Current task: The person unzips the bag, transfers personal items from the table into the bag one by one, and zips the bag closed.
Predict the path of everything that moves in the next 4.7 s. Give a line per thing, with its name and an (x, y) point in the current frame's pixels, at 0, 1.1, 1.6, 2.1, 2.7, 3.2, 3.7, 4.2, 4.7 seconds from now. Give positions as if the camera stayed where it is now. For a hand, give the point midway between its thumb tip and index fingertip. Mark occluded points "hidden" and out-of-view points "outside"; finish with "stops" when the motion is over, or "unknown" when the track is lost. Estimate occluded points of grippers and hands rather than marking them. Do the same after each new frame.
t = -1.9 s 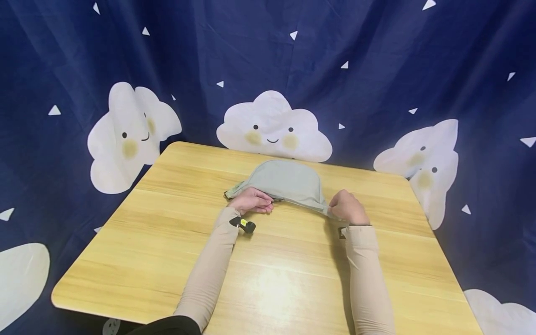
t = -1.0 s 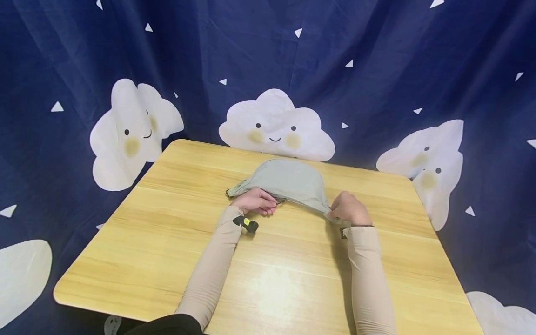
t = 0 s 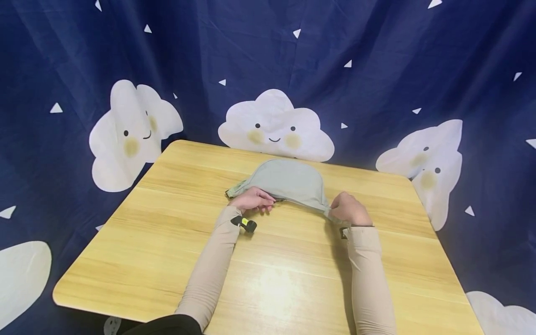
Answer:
left hand: (273, 204) (270, 204) (269, 205) (268, 205) (266, 205) (265, 205) (263, 205) (262, 205) (259, 204)

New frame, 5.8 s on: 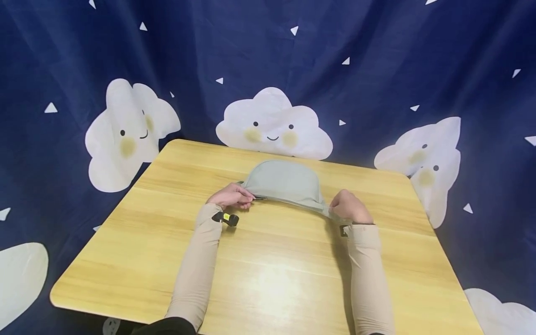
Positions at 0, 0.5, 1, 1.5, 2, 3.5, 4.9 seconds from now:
left hand: (251, 201) (252, 202) (252, 201) (251, 201) (247, 201) (236, 200) (224, 205)

